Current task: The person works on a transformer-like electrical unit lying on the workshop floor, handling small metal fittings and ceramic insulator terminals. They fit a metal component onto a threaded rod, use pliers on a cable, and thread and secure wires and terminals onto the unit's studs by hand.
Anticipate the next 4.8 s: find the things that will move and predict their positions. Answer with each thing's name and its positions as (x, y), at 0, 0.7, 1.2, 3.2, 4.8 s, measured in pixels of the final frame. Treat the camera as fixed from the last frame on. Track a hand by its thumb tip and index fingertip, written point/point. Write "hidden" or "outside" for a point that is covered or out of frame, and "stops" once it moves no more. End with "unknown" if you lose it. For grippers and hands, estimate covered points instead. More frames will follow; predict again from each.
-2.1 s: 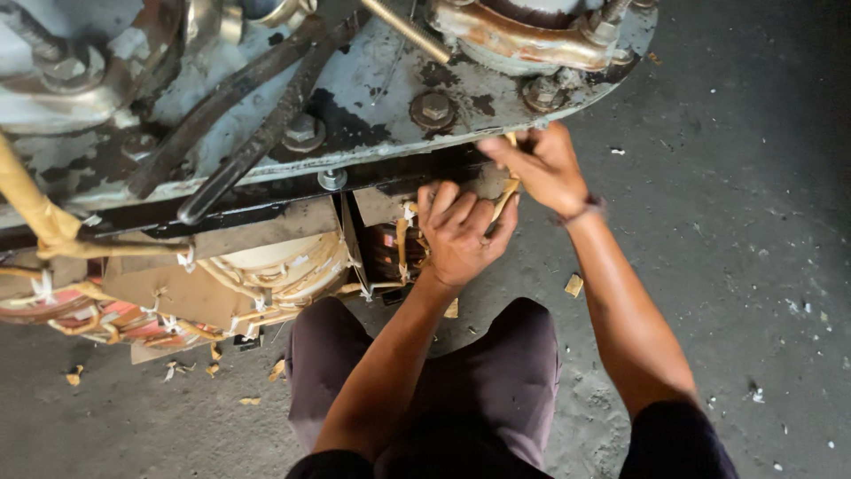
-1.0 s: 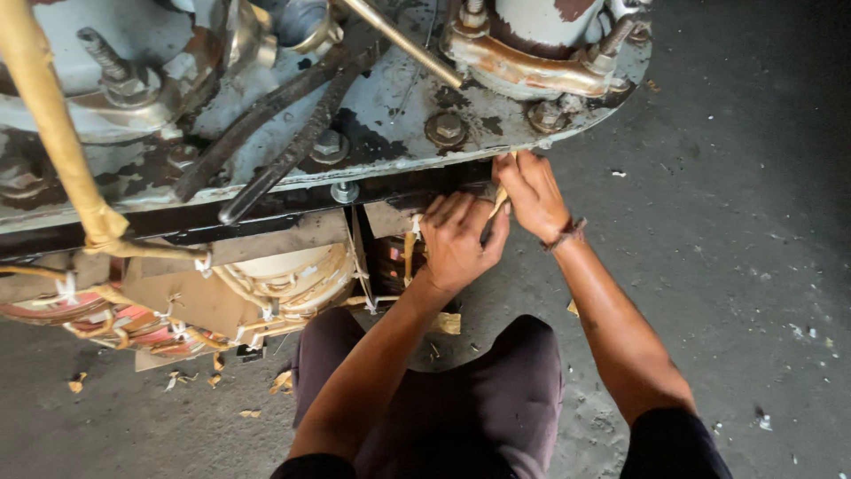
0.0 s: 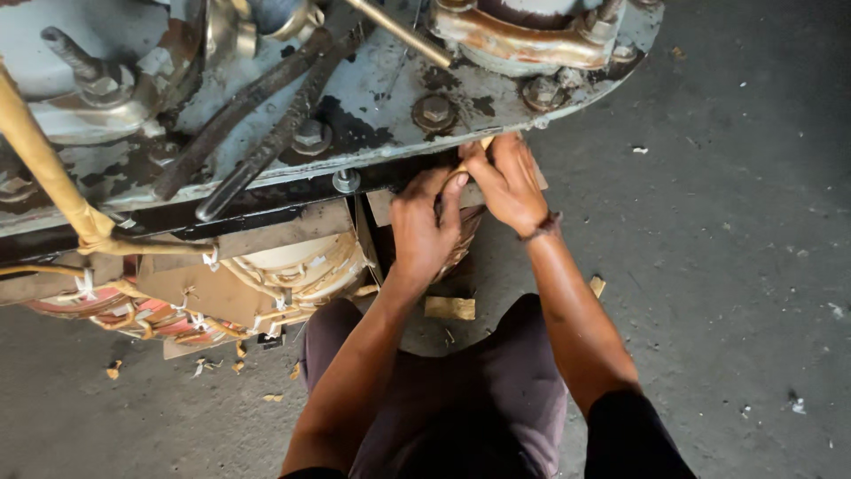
paper-wrapped lead wire: (468, 162) (453, 161) (461, 152) (423, 175) (423, 175)
long paper-wrapped lead wire with white end: (88, 224) (88, 224) (88, 224) (88, 224) (132, 44)
threaded brass terminal rod: (402, 31) (402, 31) (402, 31) outside hidden
left hand: (459, 178)/(453, 174) (457, 165)/(449, 163) (456, 165)/(448, 158) (21, 257)/(12, 244) (42, 141)/outside
right hand: (472, 148)/(481, 140) (455, 146)/(467, 124) (480, 133)/(464, 133) (361, 48)/(397, 37) unknown

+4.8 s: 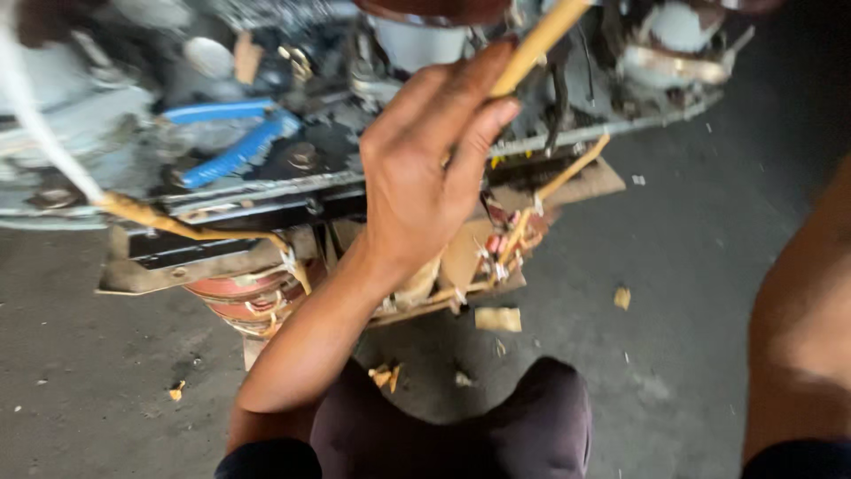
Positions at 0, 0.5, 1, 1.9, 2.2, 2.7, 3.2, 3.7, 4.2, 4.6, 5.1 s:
long paper-wrapped lead wire with white end: (529, 56) (412, 155) outside (605, 91) (570, 38) (537, 2) (537, 43) (525, 44) (506, 131) (519, 54) (503, 113)
threaded brass terminal rod: hidden hidden hidden (695, 158) (710, 153) (674, 149) (803, 159) (684, 178) (614, 189) (641, 142) (616, 187)
left hand: (515, 101)/(502, 36) outside outside (687, 36)/outside (621, 43)/outside (601, 4)/outside (609, 78)/(656, 24) (575, 108)/(615, 55) (569, 107)/(590, 58) (570, 40)/outside (564, 97)/(596, 22)

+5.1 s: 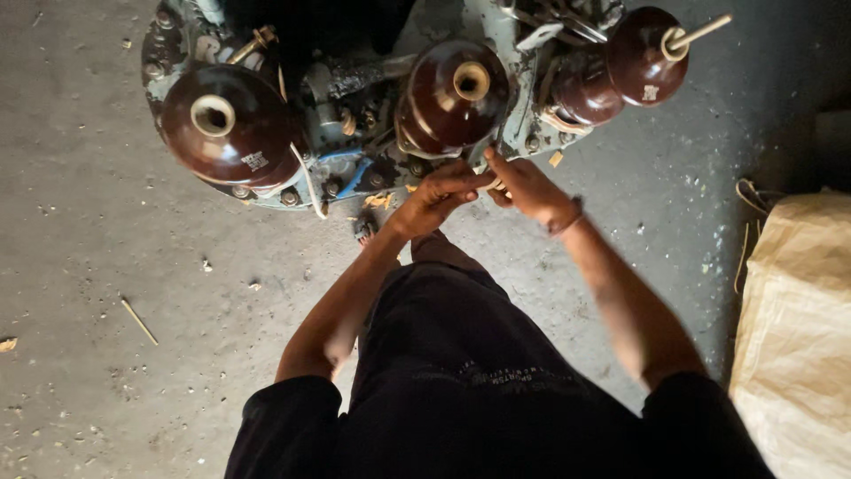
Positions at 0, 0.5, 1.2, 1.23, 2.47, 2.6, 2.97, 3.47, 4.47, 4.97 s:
long paper-wrapped lead wire with white end: (459, 189) (455, 183) (458, 178) (457, 180) (449, 179) (452, 181) (460, 171) (460, 176) (458, 169) (479, 163)
threaded brass terminal rod: (509, 190) (539, 185) hidden hidden (512, 222) (530, 193) (517, 162) (565, 180) hidden hidden
left hand: (478, 197)/(495, 174) (476, 199)/(493, 179) (475, 190)/(489, 176) (474, 190)/(488, 176) (473, 186)/(480, 167) (476, 194)/(495, 165) (474, 173)/(491, 149) (464, 209)/(458, 184) (402, 162)/(402, 149) (425, 165)/(420, 158)
right hand: (484, 159)/(494, 208) (506, 155)/(507, 160) (495, 156)/(501, 165) (489, 158)/(499, 178) (490, 209)/(500, 223) (512, 206)/(529, 202) (512, 167)/(537, 150) (493, 172)/(515, 155) (545, 155)/(529, 131) (570, 156)/(557, 146)

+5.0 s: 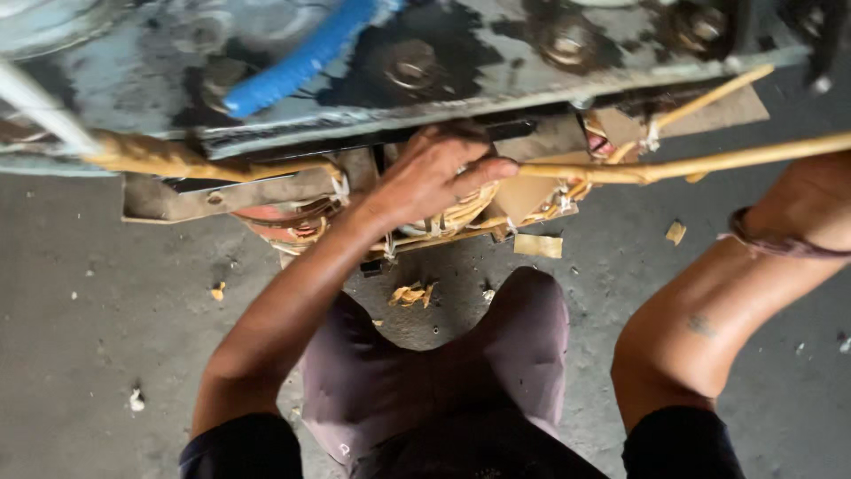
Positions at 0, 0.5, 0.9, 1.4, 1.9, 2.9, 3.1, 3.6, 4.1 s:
long paper-wrapped lead wire with white end: (636, 173) (602, 201) (591, 201) (573, 206) (568, 236) (572, 260) (577, 266) (567, 286) (557, 288)
threaded brass terminal rod: hidden outside (850, 181) outside (812, 106) (665, 128) (680, 127) (653, 135) (652, 104)
left hand: (518, 176)/(501, 176) (549, 203)/(524, 191) (585, 226)/(550, 187) (585, 222)/(555, 194) (577, 251)/(556, 216) (594, 272)/(583, 239) (590, 275)/(590, 248) (617, 125)/(654, 142) (611, 119)/(636, 126)
right hand: outside/(827, 121) outside/(834, 125) outside/(817, 143) outside (801, 98)/(739, 121) (574, 163)/(631, 172) (563, 197)/(623, 197) (595, 179)/(602, 179) (590, 228)/(597, 208)

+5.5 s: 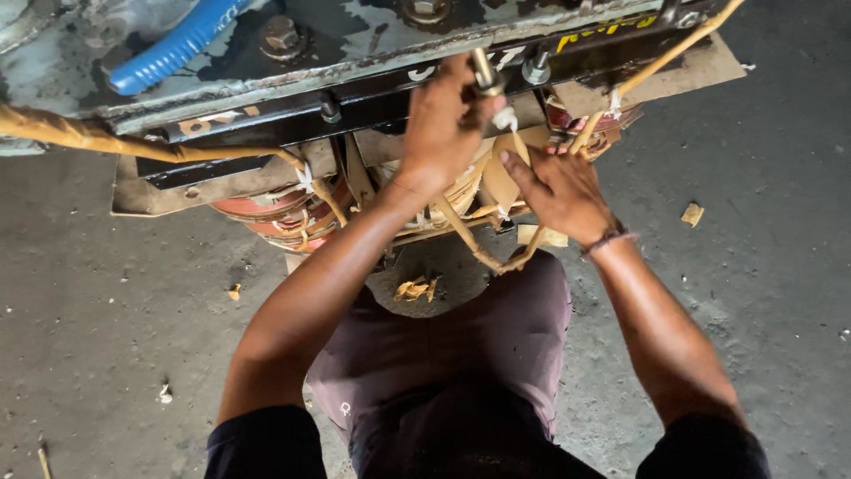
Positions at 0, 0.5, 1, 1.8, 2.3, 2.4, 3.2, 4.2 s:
long paper-wrapped lead wire with white end: (512, 263) (534, 203) (551, 182) (555, 176) (559, 157) (566, 155) (562, 124) (540, 91)
left hand: (494, 101)/(484, 68) (482, 57)/(465, 34) (485, 46)/(476, 30) (471, 41)/(459, 13) (518, 32)/(532, 19) (526, 24)/(542, 19) (498, 29)/(521, 21) (488, 47)/(508, 39)
right hand: (507, 159)/(525, 179) (489, 80)/(516, 89) (487, 69)/(517, 72) (541, 92)/(559, 115) (522, 78)/(522, 49) (532, 74)/(527, 59) (558, 135)/(521, 154) (534, 91)/(506, 123)

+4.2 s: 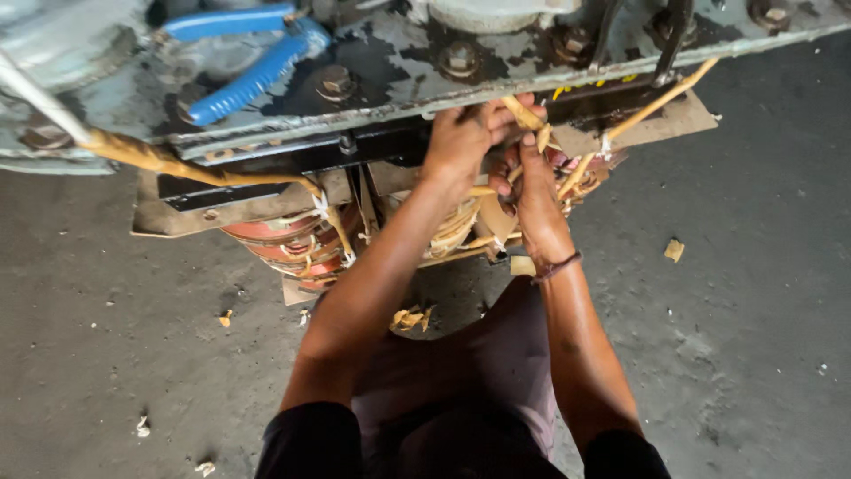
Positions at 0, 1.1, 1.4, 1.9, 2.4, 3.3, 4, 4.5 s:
long paper-wrapped lead wire with white end: (539, 134) (513, 124) (515, 133) (508, 124) (506, 115) (493, 125) (469, 144) (451, 147)
left hand: (491, 94)/(509, 88) (502, 82)/(521, 84) (499, 90)/(516, 89) (494, 92)/(512, 85) (490, 82)/(496, 75) (496, 89)/(497, 94) (439, 175)/(434, 163) (445, 165)/(436, 160)
right hand: (534, 134)/(508, 162) (503, 121)/(494, 155) (503, 128)/(492, 160) (501, 123)/(494, 164) (489, 107)/(486, 138) (463, 143)/(479, 126) (444, 139)/(477, 135) (438, 127)/(451, 97)

